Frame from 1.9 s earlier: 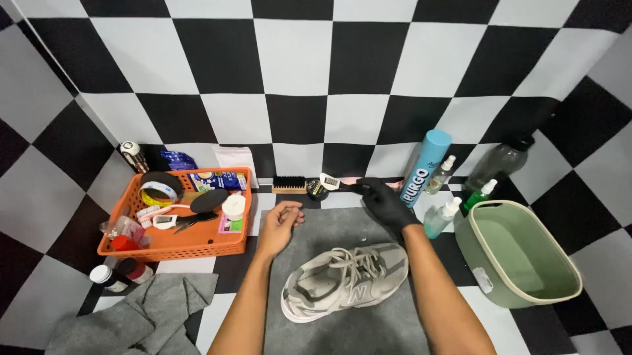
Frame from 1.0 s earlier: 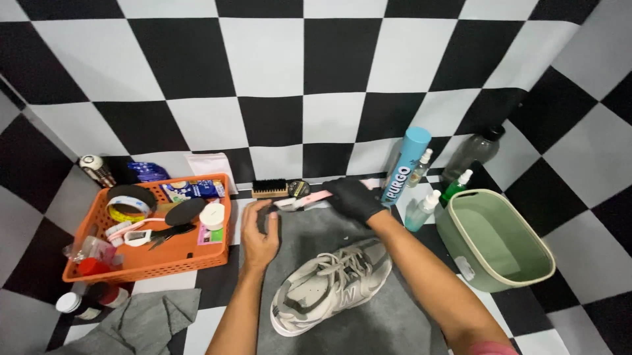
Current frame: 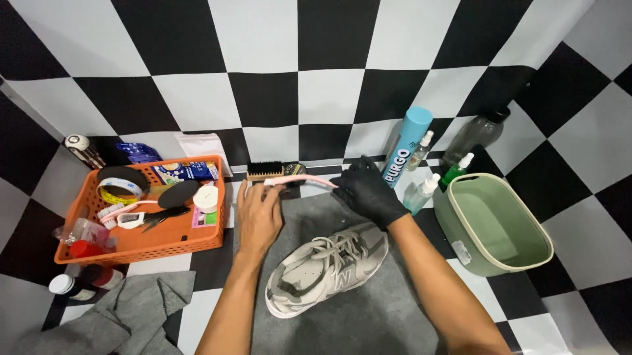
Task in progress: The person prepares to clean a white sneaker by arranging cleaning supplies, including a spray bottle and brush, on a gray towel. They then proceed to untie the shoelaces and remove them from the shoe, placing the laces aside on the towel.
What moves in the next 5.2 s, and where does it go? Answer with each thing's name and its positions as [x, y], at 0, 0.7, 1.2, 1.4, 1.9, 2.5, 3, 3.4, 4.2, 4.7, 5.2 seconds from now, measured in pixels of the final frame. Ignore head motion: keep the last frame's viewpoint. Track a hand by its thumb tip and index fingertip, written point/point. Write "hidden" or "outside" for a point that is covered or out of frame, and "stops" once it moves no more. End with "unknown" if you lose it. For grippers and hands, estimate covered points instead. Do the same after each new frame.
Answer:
pink long-handled brush: [304, 178] [333, 214] stops
blue PURGO spray can: [406, 148] [406, 148] [406, 148] [408, 147] [332, 142] [321, 140] stops
spray bottle with teal liquid: [421, 194] [421, 194] [421, 194] [421, 194] [421, 194] [426, 202] [390, 173] [318, 210] [269, 194] stops
small clear spray bottle: [420, 152] [420, 152] [420, 152] [420, 152] [420, 152] [420, 152] [420, 152] [420, 152] [423, 149] [395, 138] [307, 148]
left hand: [275, 198]/[281, 189] [311, 229]/[308, 217] [302, 215]/[306, 200] [310, 225]/[311, 218] [308, 223]/[311, 219] [306, 223]/[311, 219] [306, 220]/[310, 205] [296, 213]/[305, 204] [284, 201]/[279, 194] [294, 204]/[288, 203] [289, 205]/[284, 197]
right hand: [338, 193]/[337, 188] [343, 184]/[345, 181] [363, 169]/[377, 136] [391, 136]/[436, 111] [316, 131]/[340, 111] [413, 176]/[424, 154] [401, 160]/[405, 156] [314, 191]/[313, 183] [410, 155]/[439, 147] [392, 135]/[403, 124] [302, 147]/[309, 134]

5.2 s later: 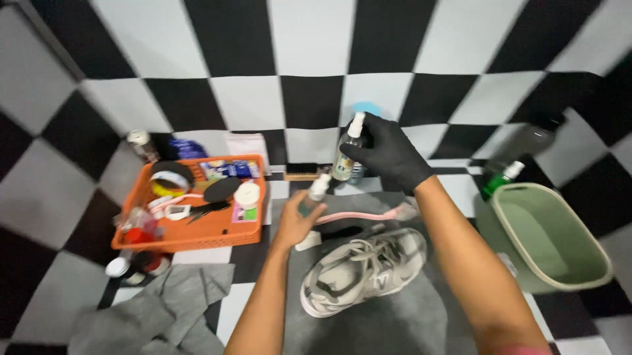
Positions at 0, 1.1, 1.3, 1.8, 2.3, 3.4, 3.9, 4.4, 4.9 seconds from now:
spray bottle with teal liquid: [314, 195] [323, 192] [324, 194] [327, 198] [320, 198] [319, 196] [316, 197] [318, 195] [320, 200]
small clear spray bottle: [348, 150] [371, 161] stops
small green spray bottle: [501, 180] [501, 180] [502, 181] [505, 181] [405, 180] [353, 198] stops
dark translucent water bottle: [523, 144] [523, 144] [523, 144] [523, 144] [523, 144] [524, 146] [430, 151] [397, 153] [392, 154]
right hand: [342, 149]/[349, 136] [417, 179]/[426, 161] [490, 171]/[509, 158] [503, 167]/[516, 162] [401, 169]/[403, 160] [523, 129]/[550, 119] [425, 134]/[438, 122] [398, 148]/[415, 122] [484, 222]/[491, 206]

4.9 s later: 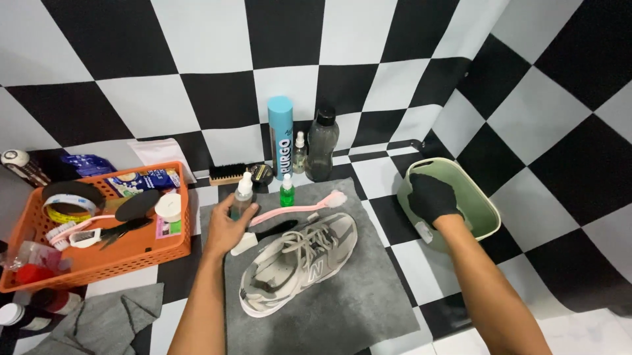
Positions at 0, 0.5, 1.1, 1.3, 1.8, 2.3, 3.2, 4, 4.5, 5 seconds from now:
dark translucent water bottle: [322, 145] [322, 145] [322, 145] [322, 145] [322, 145] [322, 145] [387, 119] [457, 167] [450, 173] [450, 173]
green plastic basin: [450, 201] [432, 190] [394, 159] [394, 160] [390, 158] [389, 157] [388, 164] [388, 164] [391, 156] [392, 157]
right hand: [407, 196]/[411, 181] [400, 194]/[398, 181] [381, 177]/[383, 176] [379, 177]/[381, 172] [381, 178]/[377, 176] [383, 181]/[380, 173] [379, 126]/[403, 105] [449, 154]/[496, 154] [374, 184]/[381, 172] [322, 189]/[333, 160]

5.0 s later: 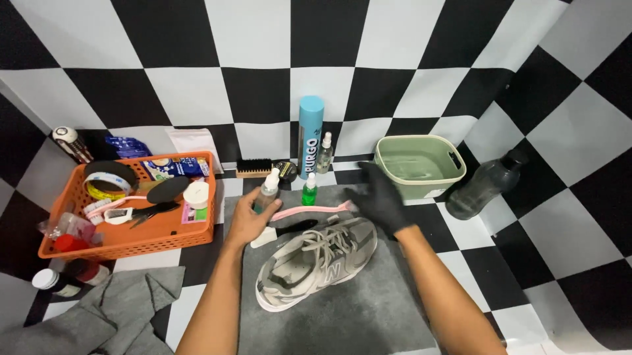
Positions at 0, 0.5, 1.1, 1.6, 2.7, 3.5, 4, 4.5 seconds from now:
black-handled white brush: [282, 231] [282, 231] [282, 231] [282, 231] [285, 230] [178, 206] [174, 219] [174, 219]
spray bottle with teal liquid: [267, 192] [268, 191] [268, 191] [264, 189] [264, 190] [275, 185] [282, 175] [266, 194]
small green spray bottle: [309, 190] [343, 159] [339, 155] stops
right hand: [344, 192]/[358, 164] [329, 159]/[348, 152] [332, 173]/[345, 156] [329, 292]/[311, 227] [298, 232]/[293, 220] [194, 202]/[188, 194] [197, 192]/[196, 172] [322, 212]/[317, 204]

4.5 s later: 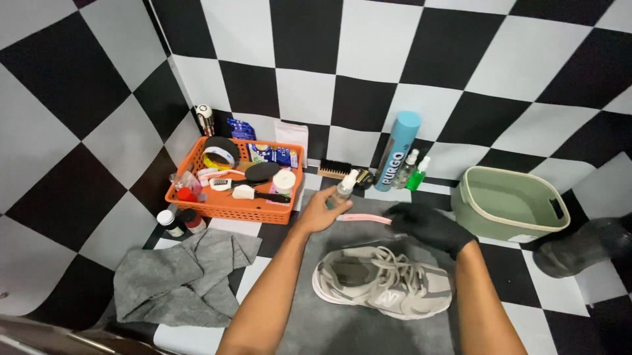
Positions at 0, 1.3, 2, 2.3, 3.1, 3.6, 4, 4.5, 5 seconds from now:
spray bottle with teal liquid: [342, 191] [340, 186] [340, 187] [345, 192] [345, 190] [339, 192] [363, 194] [397, 171] [416, 160]
left hand: [352, 204]/[348, 196] [349, 198]/[346, 190] [349, 198]/[345, 196] [354, 204]/[349, 199] [355, 205]/[349, 203] [353, 205]/[349, 191] [353, 215]/[359, 192] [379, 173]/[375, 138] [373, 171]/[375, 148]
right hand: [393, 219]/[388, 211] [421, 200]/[415, 184] [424, 207]/[422, 205] [422, 203]/[419, 204] [419, 201]/[415, 194] [408, 178]/[405, 167] [388, 189]/[393, 154] [383, 189]/[384, 172] [401, 176]/[402, 160]

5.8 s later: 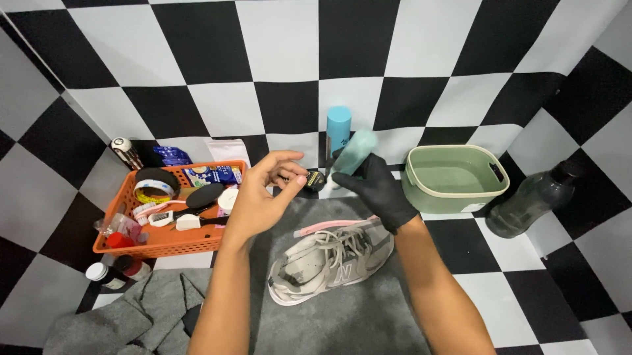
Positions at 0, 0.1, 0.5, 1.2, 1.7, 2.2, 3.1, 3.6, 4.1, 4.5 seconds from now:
spray bottle with teal liquid: [352, 158] [351, 160] [347, 158] [349, 156] [342, 161] [337, 161] [293, 152] [297, 164] [276, 175] [276, 177]
left hand: [304, 180]/[303, 156] [304, 180]/[303, 157] [304, 179]/[303, 156] [305, 181]/[305, 159] [309, 184]/[309, 161] [307, 185]/[308, 163] [300, 171]/[302, 143] [306, 183]/[293, 159] [287, 185]/[272, 171] [289, 184]/[262, 161]
right hand: [331, 176]/[333, 161] [332, 177]/[331, 160] [326, 179]/[332, 163] [330, 169]/[336, 160] [326, 171]/[325, 167] [322, 182]/[327, 162] [341, 161]/[354, 128] [346, 162]/[346, 135] [349, 153]/[353, 173] [341, 183]/[334, 179]

